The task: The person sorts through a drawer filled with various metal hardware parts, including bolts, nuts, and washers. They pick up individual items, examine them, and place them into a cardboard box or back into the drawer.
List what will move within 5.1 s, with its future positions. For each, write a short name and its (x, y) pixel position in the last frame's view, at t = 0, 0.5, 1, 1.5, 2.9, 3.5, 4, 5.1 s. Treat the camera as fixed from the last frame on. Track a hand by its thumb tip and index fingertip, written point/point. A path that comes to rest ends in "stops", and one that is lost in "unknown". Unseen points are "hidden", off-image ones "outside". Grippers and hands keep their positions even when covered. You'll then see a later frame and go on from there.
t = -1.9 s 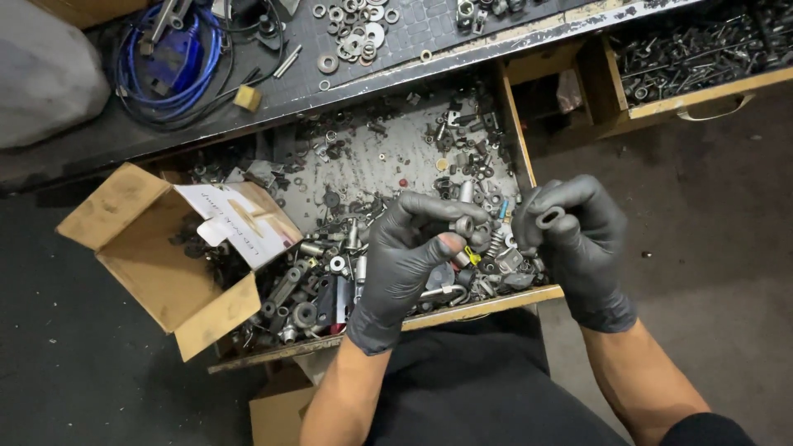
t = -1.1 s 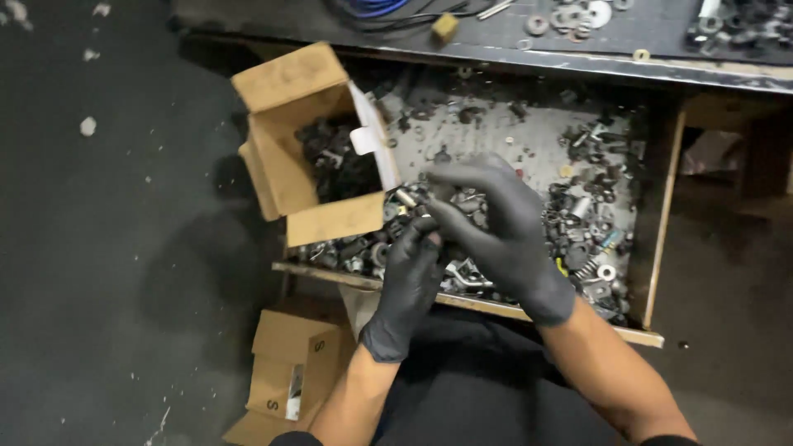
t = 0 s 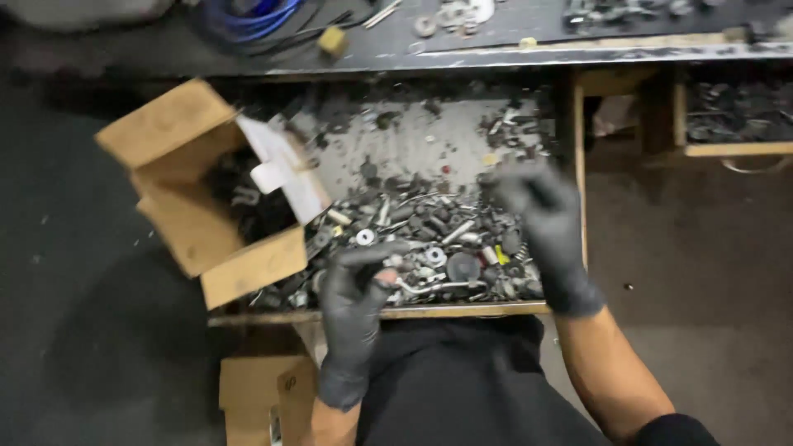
short steel bolt: (413, 245) (483, 237) (484, 247) (482, 263) (508, 259) (534, 251) (586, 228) (702, 203)
small metal collar nut: hidden (473, 238) (472, 245) (470, 264) (494, 259) (521, 247) (579, 221) hidden
left hand: (399, 268)/(388, 254) (472, 253)/(462, 233) (486, 260)/(469, 238) (479, 274)/(465, 251) (501, 272)/(499, 252) (532, 217)/(538, 188) (591, 191)/(597, 203) outside
right hand: (502, 184)/(496, 176) outside (475, 250)/(484, 232) (480, 272)/(487, 257) (500, 266)/(512, 246) (525, 257)/(537, 241) (580, 235)/(595, 219) (704, 210)/(722, 204)

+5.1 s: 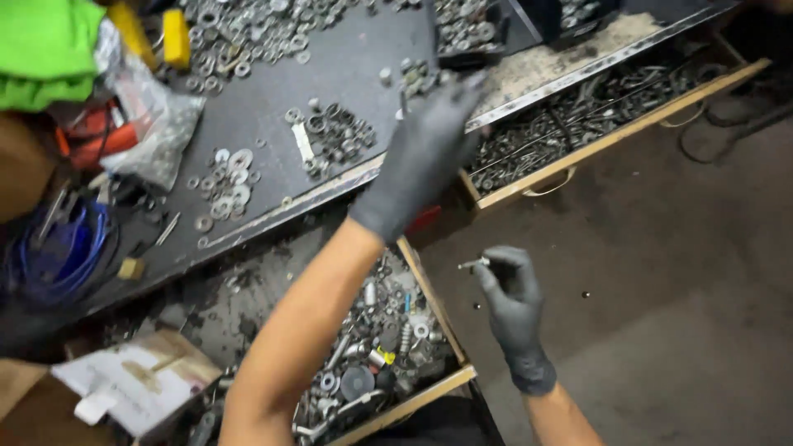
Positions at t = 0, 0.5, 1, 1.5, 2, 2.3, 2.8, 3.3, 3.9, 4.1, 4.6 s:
short steel bolt: (473, 263) (345, 298) (392, 142) (389, 130) stops
small black clip: hidden hidden hidden hidden hidden hidden hidden (311, 308) outside hidden hidden
left hand: (475, 126)/(489, 88) (349, 307)/(348, 295) (317, 370)/(319, 343) (322, 334)/(318, 314) (346, 251)/(334, 245) (350, 253)/(343, 236) (375, 237)/(374, 222) (313, 313)/(309, 292) outside outside (263, 363)/(254, 342)
right hand: (478, 268)/(487, 258) (350, 298)/(346, 285) (393, 144)/(398, 139) (386, 159)/(388, 157) (385, 243)/(378, 235) (417, 233)/(407, 224) (415, 233)/(406, 224) (358, 278)/(358, 256) (304, 302)/(296, 289) (308, 292)/(302, 279) (311, 291)/(303, 282)

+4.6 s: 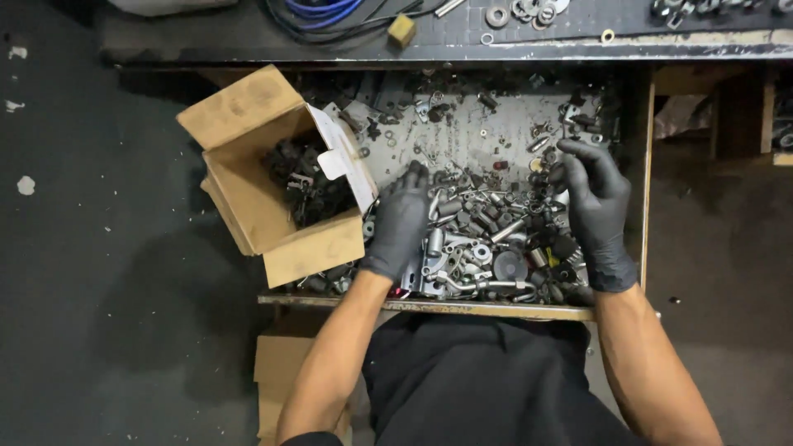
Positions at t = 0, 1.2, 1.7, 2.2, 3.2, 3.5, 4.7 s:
black round plastic cap: hidden (491, 229) (509, 225) (525, 233) hidden hidden hidden
left hand: (428, 202)/(427, 178) (488, 225)/(486, 232) (524, 234)/(523, 196) (563, 246)/(560, 205) (539, 255)/(538, 237) (527, 212)/(524, 167) (544, 101)/(537, 101)
right hand: (569, 155)/(562, 141) (496, 237)/(503, 221) (537, 218)/(515, 238) (552, 221)/(535, 229) outside (627, 162)/(625, 145) (559, 259)/(562, 230)

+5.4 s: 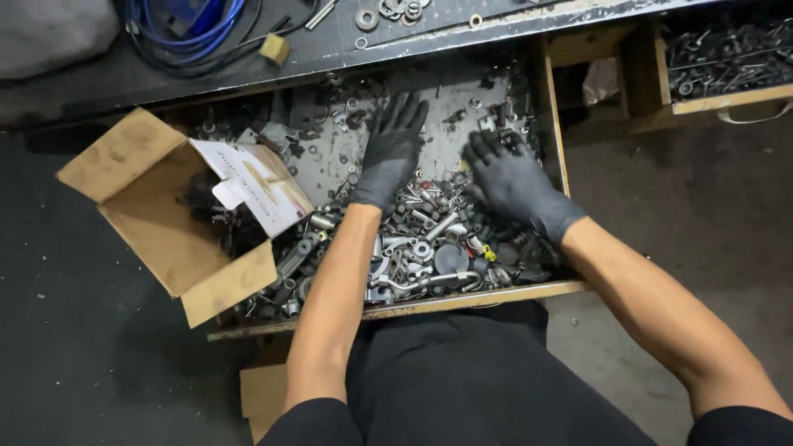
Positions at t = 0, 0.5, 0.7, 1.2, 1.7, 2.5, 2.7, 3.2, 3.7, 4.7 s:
left hand: (419, 141)/(428, 103) (455, 132)/(452, 124) (454, 142)/(449, 135) (517, 159)/(521, 129) (435, 155)/(473, 128) (427, 182)/(432, 167) (452, 196)/(459, 183) (443, 235)/(436, 219) (450, 195)/(454, 187) (449, 181)/(454, 170)
right hand: (465, 187)/(468, 153) (490, 180)/(491, 163) (494, 171)/(492, 155) (591, 143)/(595, 128) (671, 99)/(669, 75) (500, 207)/(501, 195) (499, 212)/(498, 196) (507, 192)/(500, 178) (547, 181)/(529, 186) (490, 196)/(485, 190)

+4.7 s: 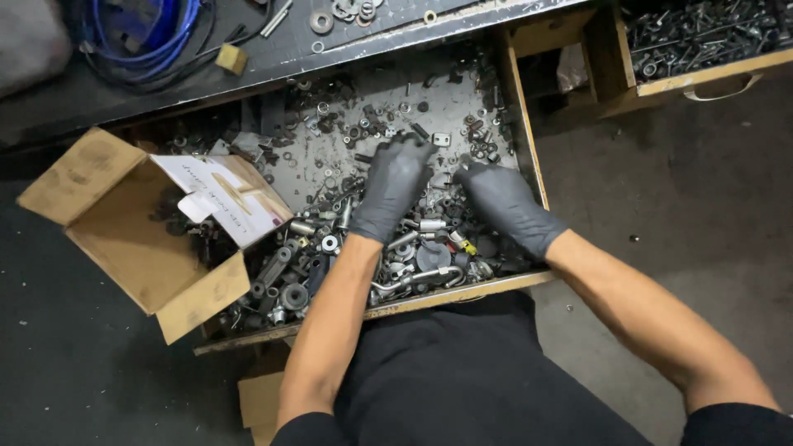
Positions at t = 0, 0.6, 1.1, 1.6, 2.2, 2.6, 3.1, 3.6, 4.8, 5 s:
left hand: (427, 175)/(431, 163) (409, 182)/(413, 173) (417, 204)/(419, 189) (421, 182)/(422, 185) (418, 196)/(418, 189) (423, 187)/(422, 179) (445, 166)/(442, 161) (481, 135)/(484, 126) (469, 176)/(471, 162) (470, 173)/(469, 163)
right hand: (468, 188)/(464, 182) (461, 178)/(463, 164) (516, 171)/(502, 172) (533, 157)/(522, 192) (458, 163)/(460, 157) (455, 165)/(458, 157) (520, 151)/(514, 155) (521, 172)/(522, 207) (548, 177)/(527, 200) (538, 176)/(522, 193)

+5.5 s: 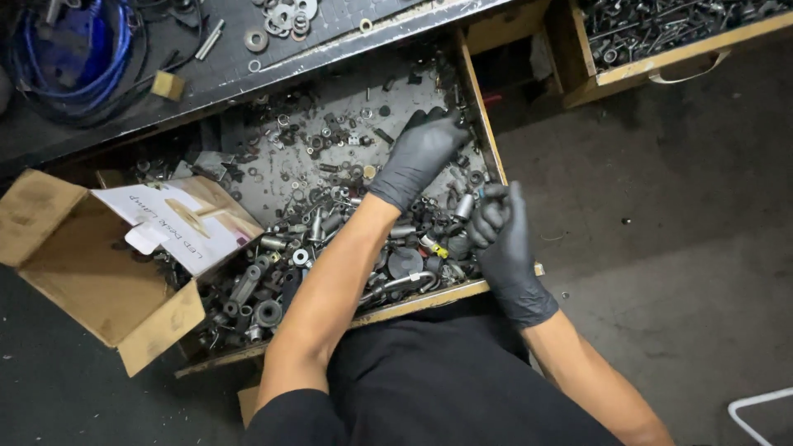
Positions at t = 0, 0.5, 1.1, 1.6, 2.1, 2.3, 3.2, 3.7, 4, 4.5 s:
silver hex nut: hidden hidden hidden hidden hidden hidden (333, 156) (305, 239) (324, 244) (336, 263)
long flanged steel bolt: hidden hidden outside outside outside outside outside outside (400, 216) (375, 253)
left hand: (453, 149)/(461, 149) (421, 166)/(422, 155) (358, 240)/(361, 219) (331, 250)/(331, 227) (324, 156)/(313, 142) (337, 174)/(325, 163) (340, 169)/(336, 151) (295, 258)/(315, 217) (329, 266)/(331, 217) (346, 280)/(339, 239)
right hand: (514, 184)/(489, 195) (527, 180)/(477, 177) (351, 95)/(354, 116) outside (388, 163)/(382, 158) (391, 157)/(383, 150) outside outside (391, 225)/(386, 200) (384, 255)/(369, 249)

